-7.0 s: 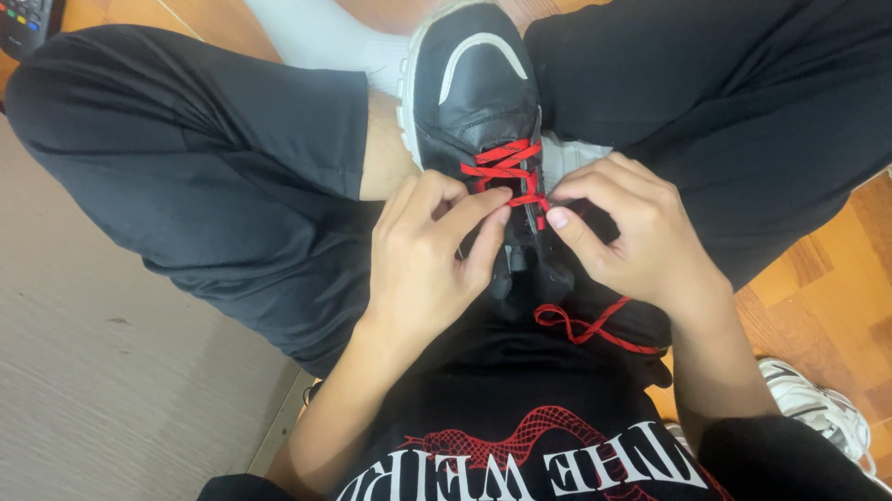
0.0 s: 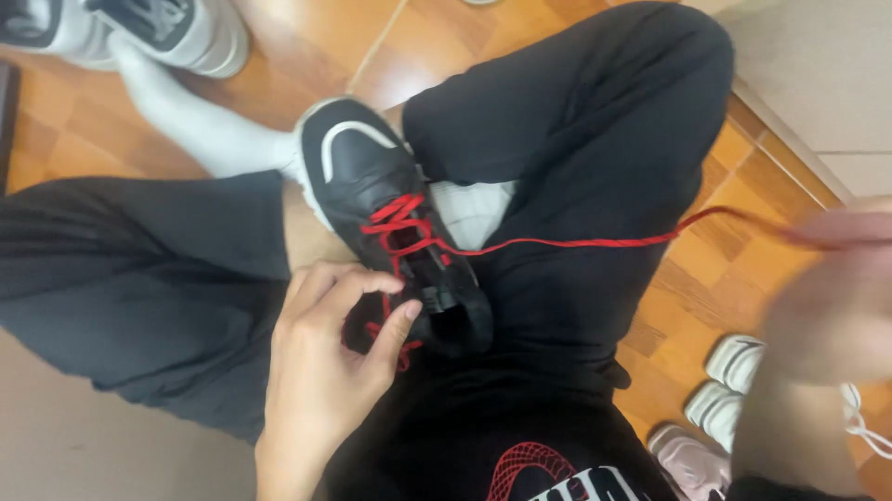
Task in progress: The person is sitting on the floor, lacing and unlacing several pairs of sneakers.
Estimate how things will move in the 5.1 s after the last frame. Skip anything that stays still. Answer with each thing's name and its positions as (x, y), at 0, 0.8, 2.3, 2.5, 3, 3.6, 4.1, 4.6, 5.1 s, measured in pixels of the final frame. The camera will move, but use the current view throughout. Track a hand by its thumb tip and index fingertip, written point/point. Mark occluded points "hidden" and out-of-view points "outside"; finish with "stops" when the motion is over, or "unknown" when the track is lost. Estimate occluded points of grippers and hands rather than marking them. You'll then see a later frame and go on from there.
red shoelace: (425, 242) (363, 252) (361, 259) (359, 259) (351, 259) (359, 258) (353, 261) (361, 269) (363, 269)
black sneaker with white trim: (390, 223) (355, 227) (352, 225) (353, 228) (348, 226) (353, 227) (347, 230) (354, 234) (356, 235)
left hand: (409, 312)/(397, 291) (368, 304)/(354, 294) (356, 301)/(348, 297) (355, 305)/(350, 299) (349, 303)/(346, 297) (355, 306)/(352, 295) (350, 305)/(348, 299) (359, 308)/(352, 302) (365, 307)/(360, 306)
right hand: (879, 239)/(813, 236) (398, 265)/(370, 259) (401, 254)/(369, 266) (414, 259)/(369, 269) (382, 257)/(355, 261) (378, 273)/(370, 271) (371, 276)/(355, 269) (384, 291)/(365, 285) (381, 289)/(369, 285)

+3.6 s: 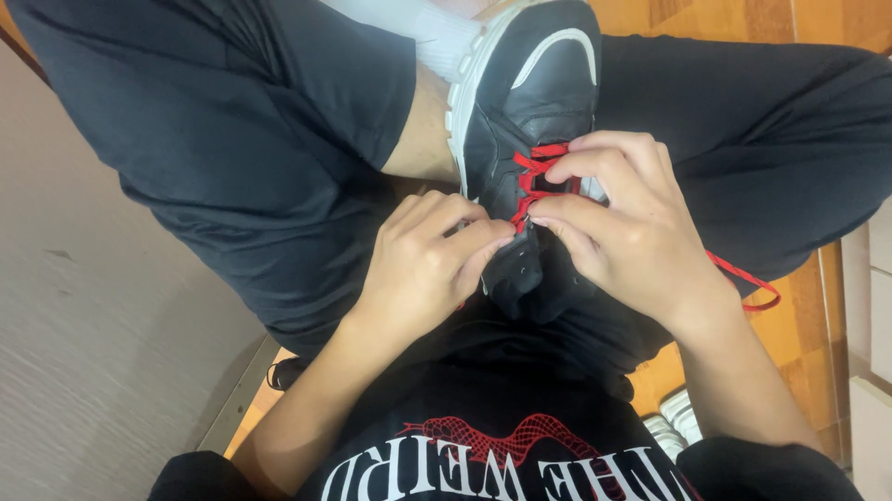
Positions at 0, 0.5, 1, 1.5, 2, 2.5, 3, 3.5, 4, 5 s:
red shoelace: (532, 192) (527, 192) (526, 204) (525, 204) (530, 207) (541, 202) (547, 212) (545, 221) (538, 221) (544, 212)
left hand: (502, 240)/(509, 228) (499, 238)/(503, 230) (503, 244)/(501, 235) (509, 246)/(500, 241) (480, 281)/(474, 283) (498, 281)/(486, 258) (514, 254)/(503, 247) (475, 297)/(469, 299) (394, 408)/(395, 408) (476, 275)/(468, 245)
right hand: (540, 216)/(540, 211) (533, 216)/(529, 202) (534, 237)/(527, 224) (532, 234)/(528, 225) (542, 235)/(547, 223) (562, 256)/(576, 248) (588, 236)/(590, 243) (611, 243)/(612, 258) (723, 226)/(724, 266) (738, 243)/(730, 244)

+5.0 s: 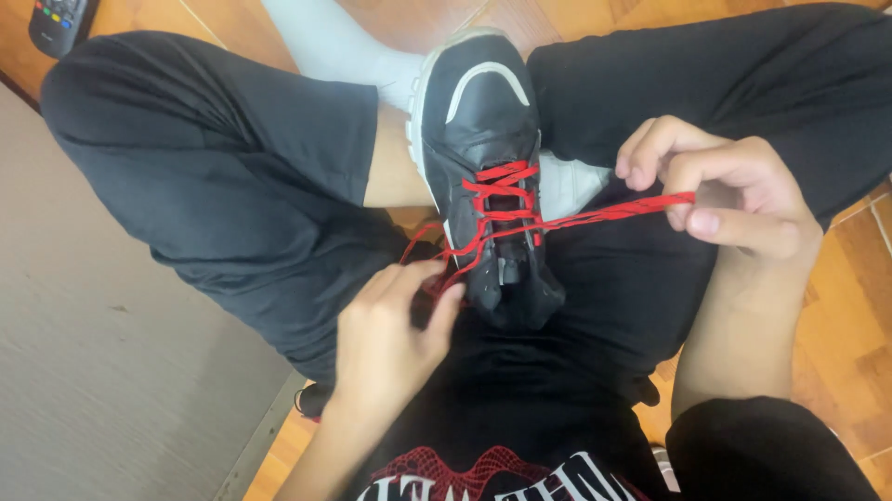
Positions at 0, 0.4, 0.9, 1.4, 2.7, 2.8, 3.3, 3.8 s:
red shoelace: (507, 227) (512, 227) (504, 241) (500, 248) (492, 231) (495, 230) (506, 228) (509, 228)
left hand: (451, 293)/(439, 266) (460, 292)/(458, 289) (389, 398)/(380, 407) (340, 445)/(328, 444) (406, 297)/(392, 278) (429, 262)/(416, 238) (472, 253)/(464, 235) (479, 252)/(474, 245)
right hand: (693, 233)/(689, 235) (687, 216)/(679, 213) (596, 261)/(600, 248) (540, 265)/(544, 247) (556, 234)/(557, 215) (557, 230)/(561, 210) stops

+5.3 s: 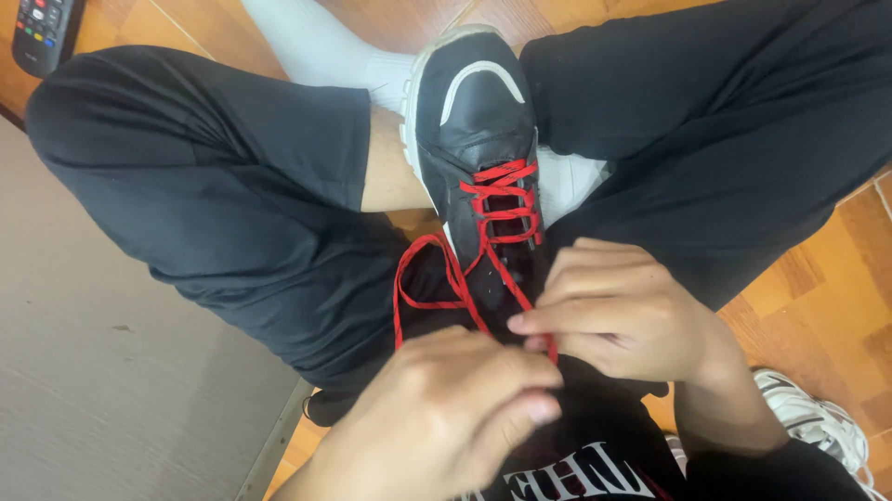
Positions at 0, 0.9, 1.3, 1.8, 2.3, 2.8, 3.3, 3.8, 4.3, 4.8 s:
red shoelace: (491, 244) (509, 275) (529, 306) (488, 286) (468, 234) (462, 224) (465, 218) stops
left hand: (550, 410)/(547, 382) (488, 276)/(487, 269) (440, 363)/(428, 356) (249, 492)/(258, 472) (143, 288)/(199, 302) (116, 191)/(155, 206) (134, 186)/(181, 204) (225, 183)/(246, 175) (281, 178)/(281, 178) (316, 178)/(252, 147)
right hand: (531, 336)/(516, 331) (711, 404)/(694, 399) (825, 317)/(807, 292) (760, 275)/(728, 260) (717, 210)/(692, 195) (631, 240)/(608, 230) (564, 214)/(559, 201) (550, 215)/(551, 198) (543, 211)/(541, 197) (540, 218)/(539, 204)

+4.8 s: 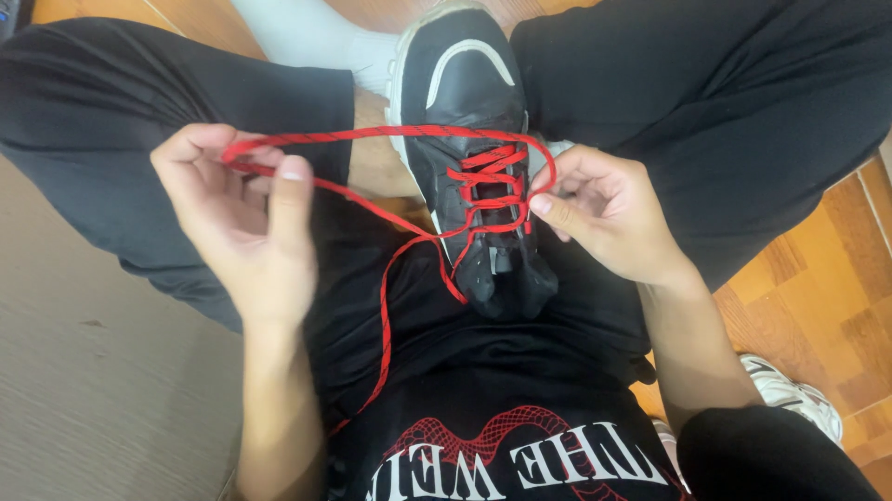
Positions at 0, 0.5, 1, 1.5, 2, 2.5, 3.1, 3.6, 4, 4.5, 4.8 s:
red shoelace: (467, 213) (485, 198) (488, 186) (481, 202) (474, 207) (474, 208) (476, 210) (477, 229) (481, 234) (477, 241) (484, 237)
left hand: (303, 168)/(233, 134) (455, 215)/(445, 195) (489, 217)/(496, 179) (416, 172)/(405, 105) (364, 173)/(359, 114) (375, 149)/(374, 110) (366, 208)/(373, 213) (327, 370)/(324, 384) (346, 437)/(343, 413) (387, 476)/(396, 451) (391, 458)/(405, 436)
right hand: (536, 210)/(535, 196) (538, 228)/(533, 212) (539, 234)/(535, 222) (532, 248)/(532, 242) (538, 253)/(541, 253) (564, 274)/(570, 275) (554, 256)/(551, 246) (632, 271)/(637, 276) (726, 276)/(739, 267) (610, 250)/(613, 224) (547, 265)/(548, 261)

